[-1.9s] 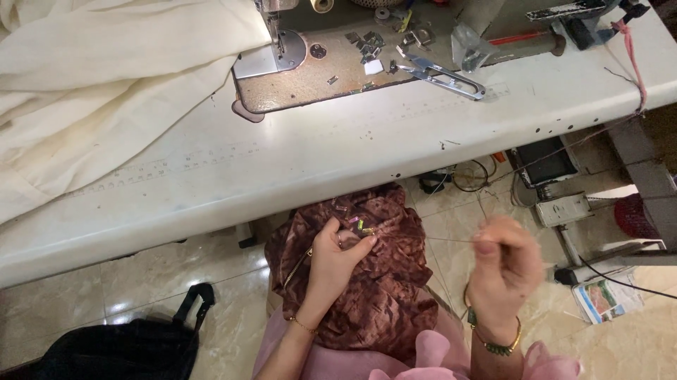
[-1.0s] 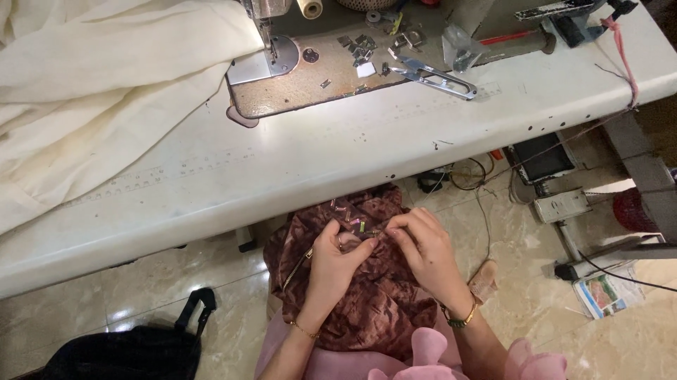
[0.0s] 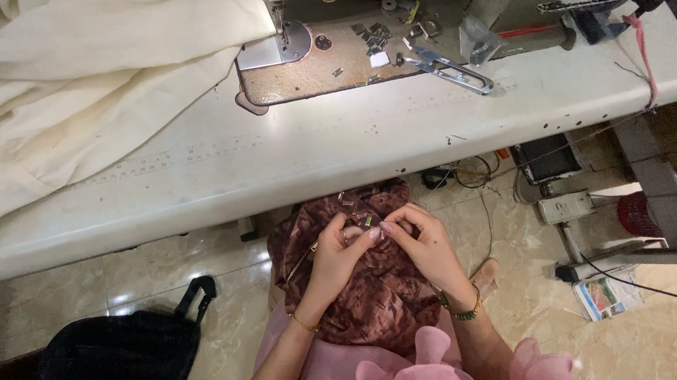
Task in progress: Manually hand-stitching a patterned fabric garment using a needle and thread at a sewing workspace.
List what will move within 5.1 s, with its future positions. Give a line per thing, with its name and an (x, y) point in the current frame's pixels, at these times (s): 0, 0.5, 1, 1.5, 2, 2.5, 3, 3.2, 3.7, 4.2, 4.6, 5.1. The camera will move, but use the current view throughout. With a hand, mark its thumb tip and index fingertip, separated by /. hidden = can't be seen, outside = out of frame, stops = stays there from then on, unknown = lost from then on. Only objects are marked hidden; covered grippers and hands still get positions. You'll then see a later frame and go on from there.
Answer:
hand sewing needle with thread: (379, 226) (379, 227) (380, 228) (388, 229) (378, 230) (384, 233) (384, 225) (394, 216) (391, 231) (391, 228) (386, 223) hidden
left hand: (372, 232)/(363, 233) (380, 236)/(366, 230) (382, 238)/(368, 229) (380, 238)/(378, 230) (381, 238)/(381, 228) (382, 240)/(382, 231) (383, 239)/(383, 233) (382, 238)/(382, 233) (382, 235)/(382, 229) (383, 235)/(383, 230) (383, 235)/(380, 232) (385, 234)/(386, 225)
right hand: (385, 227)/(386, 226) (384, 228)/(386, 228) (387, 226)/(387, 221) (404, 233)/(401, 222) (396, 233)/(390, 223) (396, 237)/(390, 229) (400, 228)/(393, 221) (412, 226)/(401, 212) (408, 238)/(405, 226) (405, 236)/(402, 222) (404, 238)/(395, 219) (421, 235)/(432, 214)

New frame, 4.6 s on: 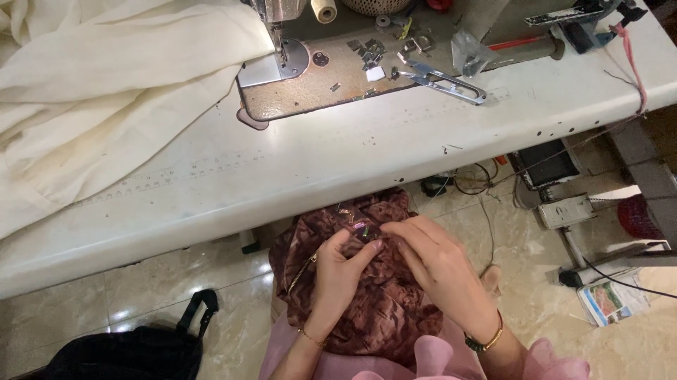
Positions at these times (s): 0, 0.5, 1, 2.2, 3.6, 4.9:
hand sewing needle with thread: (380, 231) hidden hidden (394, 248) (455, 190) (475, 191)
left hand: (378, 243)/(376, 240) (380, 242)/(381, 233) (388, 238)/(388, 227) (388, 257)/(389, 245) (381, 248)/(381, 242) (379, 248)/(378, 244)
right hand: (398, 246)/(389, 227) (414, 242)/(424, 221) (440, 256)/(427, 248) (395, 253)/(392, 250) (460, 194)/(457, 193) (478, 190)/(481, 195)

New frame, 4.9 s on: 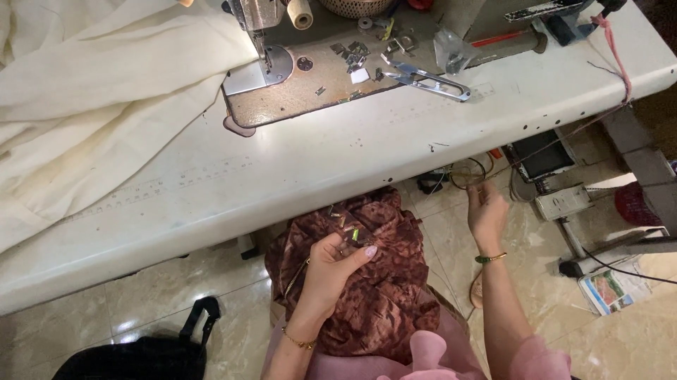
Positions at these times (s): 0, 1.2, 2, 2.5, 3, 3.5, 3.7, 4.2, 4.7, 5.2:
hand sewing needle with thread: (467, 188) (393, 207) (383, 237) (405, 224) (381, 247) stops
left hand: (370, 250)/(370, 246) (373, 247)/(374, 238) (355, 234)/(366, 234) (355, 237)/(368, 239) (364, 258)/(365, 243) (369, 265)/(367, 247) stops
right hand: (469, 186)/(473, 191) (395, 208)/(395, 209) (387, 242)/(389, 246) (412, 234)/(410, 220) (398, 254)/(389, 242) (391, 255)/(385, 247) (389, 257)/(383, 249) (387, 258)/(379, 253) stops

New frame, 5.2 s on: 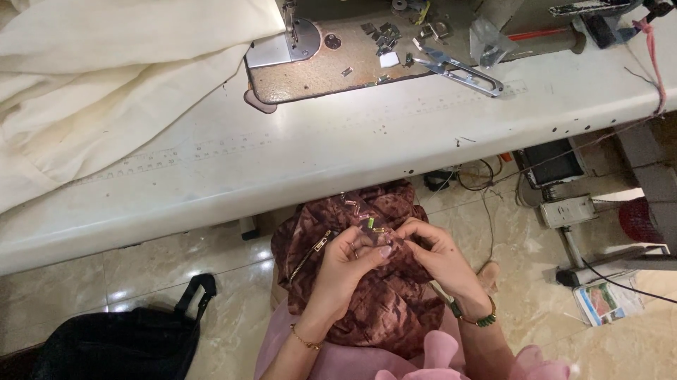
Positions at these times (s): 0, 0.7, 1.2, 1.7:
hand sewing needle with thread: (395, 235) (391, 233) (394, 248) (408, 241)
left hand: (387, 250)/(386, 238) (391, 243)/(388, 231) (391, 238)/(384, 232) (388, 228)/(390, 221)
right hand: (401, 244)/(395, 244) (409, 243)/(405, 226) (400, 264)/(400, 258) (414, 250)/(415, 236)

